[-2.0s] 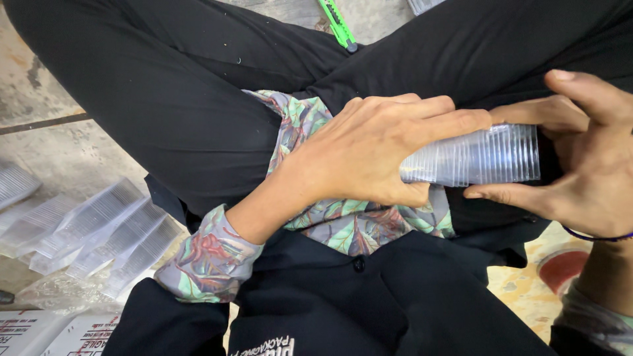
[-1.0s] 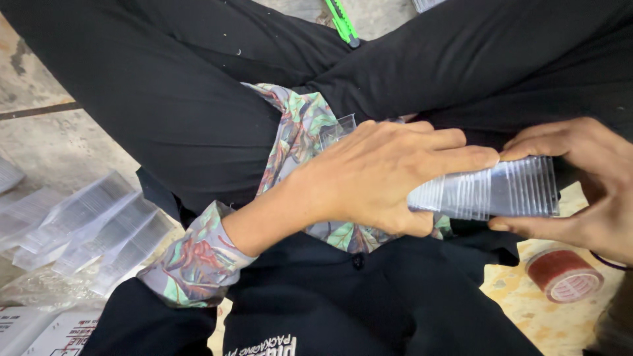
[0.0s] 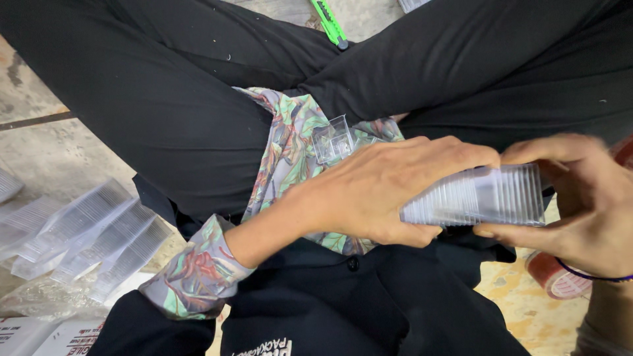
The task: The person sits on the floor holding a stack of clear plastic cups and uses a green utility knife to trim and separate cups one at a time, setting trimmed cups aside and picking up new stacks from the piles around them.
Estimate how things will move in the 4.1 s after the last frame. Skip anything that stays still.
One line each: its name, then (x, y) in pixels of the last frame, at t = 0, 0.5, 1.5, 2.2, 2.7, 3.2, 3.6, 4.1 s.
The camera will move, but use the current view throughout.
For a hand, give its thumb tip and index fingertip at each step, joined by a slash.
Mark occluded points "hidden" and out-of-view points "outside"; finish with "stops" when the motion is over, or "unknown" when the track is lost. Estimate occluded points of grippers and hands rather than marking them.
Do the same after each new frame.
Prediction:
tall stack of clear cups: (473, 198) (470, 198) (470, 194) (310, 85) (162, 152) (69, 194) stops
clear square plastic cup: (333, 140) (333, 140) (333, 140) (333, 140) (333, 140) (333, 140) (333, 140) (336, 156)
left hand: (429, 233)/(492, 157) (429, 234)/(498, 159) (421, 233)/(480, 159) (251, 154)/(208, 43) (95, 173)/(69, 162) (82, 147)/(51, 141) (78, 113)/(81, 65) (318, 171)/(321, 132)
right hand: (484, 230)/(517, 151) (484, 229)/(563, 131) (485, 226)/(589, 117) (368, 46)/outside (354, 48)/outside outside (328, 187)/(304, 140) (376, 181)/(372, 137)

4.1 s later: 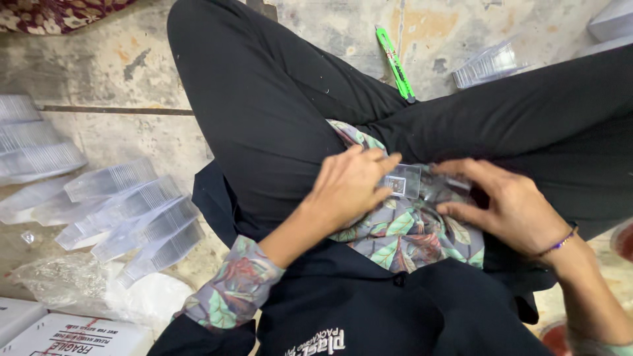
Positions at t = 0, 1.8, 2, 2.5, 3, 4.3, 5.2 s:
left hand: (388, 191)/(397, 158) (402, 200)/(413, 193) (414, 202)/(423, 194) outside outside outside outside
right hand: (443, 207)/(444, 169) outside outside outside outside outside outside

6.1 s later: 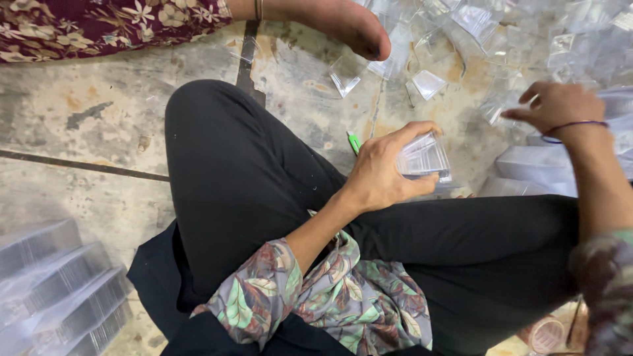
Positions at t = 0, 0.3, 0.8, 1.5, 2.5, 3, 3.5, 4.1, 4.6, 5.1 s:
short stack of clear cups: (422, 156) (417, 144) (427, 145) (434, 151) (443, 157) (443, 171) (303, 230) (367, 254) (357, 242) (357, 242)
stack of clear square cups: (434, 187) (434, 187) (434, 187) (434, 187) (434, 187) (434, 187) (434, 187) (434, 187) (434, 187) (419, 197)
clear square plastic cup: (502, 103) (478, 90) (458, 138) hidden hidden hidden hidden hidden hidden hidden
clear square plastic cup: hidden hidden hidden hidden (521, 147) (495, 164) (504, 173) (515, 185) (403, 196) (370, 178)
left hand: (432, 178)/(435, 129) (427, 166)/(428, 115) (428, 167)/(432, 116) (437, 175)/(441, 124) (443, 180)/(444, 129) (463, 203)/(470, 139) (312, 231)/(313, 192) (384, 281)/(377, 231) (424, 222)/(424, 167) (400, 200)/(383, 157)
right hand: (477, 101)/(504, 88) (479, 81)/(479, 82) (456, 135)/(447, 135) (502, 68)/(523, 52) (521, 140)/(516, 127) (478, 152)/(475, 150) (508, 164)/(505, 165) (513, 178)/(508, 171) (415, 193)/(412, 172) (387, 199)/(405, 184)

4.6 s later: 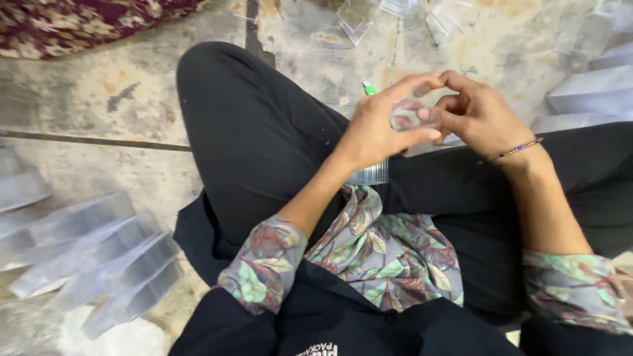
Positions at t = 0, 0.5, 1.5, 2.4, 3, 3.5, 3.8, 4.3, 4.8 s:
stack of clear square cups: (451, 137) (441, 131) (433, 96) (430, 104) (428, 111) (426, 110) (428, 113) (414, 103) (413, 94)
clear square plastic cup: (413, 112) (377, 99) hidden hidden hidden hidden hidden hidden hidden
left hand: (436, 135)/(434, 74) (409, 116)/(389, 74) (434, 127)/(415, 71) (430, 128)/(418, 79) (430, 132)/(421, 78) (427, 128)/(424, 77) (422, 131)/(430, 72) (415, 125)/(423, 64) (408, 111)/(417, 56)
right hand: (426, 107)/(423, 86) (399, 123)/(421, 107) (449, 119)/(461, 111) (456, 96)/(448, 95) (453, 104)/(442, 104) (467, 102)/(449, 101) (456, 93)/(444, 97) (453, 51)/(438, 74) outside

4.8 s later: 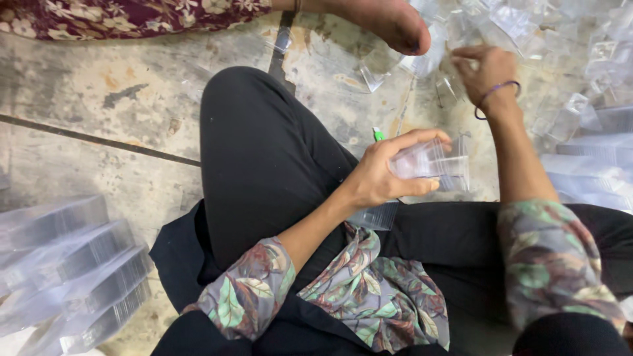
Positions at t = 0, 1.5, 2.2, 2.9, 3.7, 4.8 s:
green utility knife: (379, 135) (404, 132) (488, 210) (507, 217) (493, 218) (452, 270)
stack of clear square cups: (425, 162) (413, 214) (428, 218) (436, 244) (437, 248) (433, 244)
left hand: (432, 187)/(446, 140) (399, 217)/(433, 175) (413, 211)/(456, 184) (419, 235)/(466, 219) (414, 235)/(464, 225) (408, 230)/(459, 210)
right hand: (439, 35)/(438, 30) (413, 167)/(413, 141) (497, 242)/(495, 221) (515, 244)/(516, 228) (502, 244)/(502, 232) (474, 278)/(455, 271)

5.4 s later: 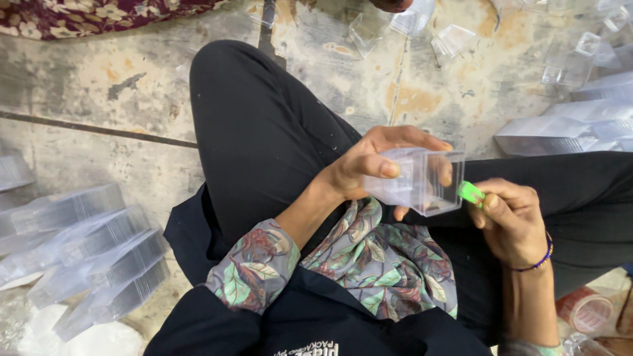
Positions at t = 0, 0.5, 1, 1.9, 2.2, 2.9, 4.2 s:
green utility knife: (474, 195) (501, 188) (487, 175) (477, 176) (487, 186) (478, 131) (398, 98)
stack of clear square cups: (412, 179) (424, 181) (425, 172) (426, 169) (431, 171) (429, 163) (436, 157)
left hand: (390, 171)/(440, 153) (409, 184)/(447, 150) (420, 191)/(447, 147) (424, 186)/(450, 145) (429, 190)/(455, 150) (420, 174)/(447, 141) (433, 183)/(454, 112)
right hand: (492, 201)/(472, 196) (519, 202)/(498, 193) (506, 190)/(495, 179) (496, 191)/(486, 179) (503, 200)/(493, 187) (502, 144)/(501, 131) (444, 185)/(464, 134)

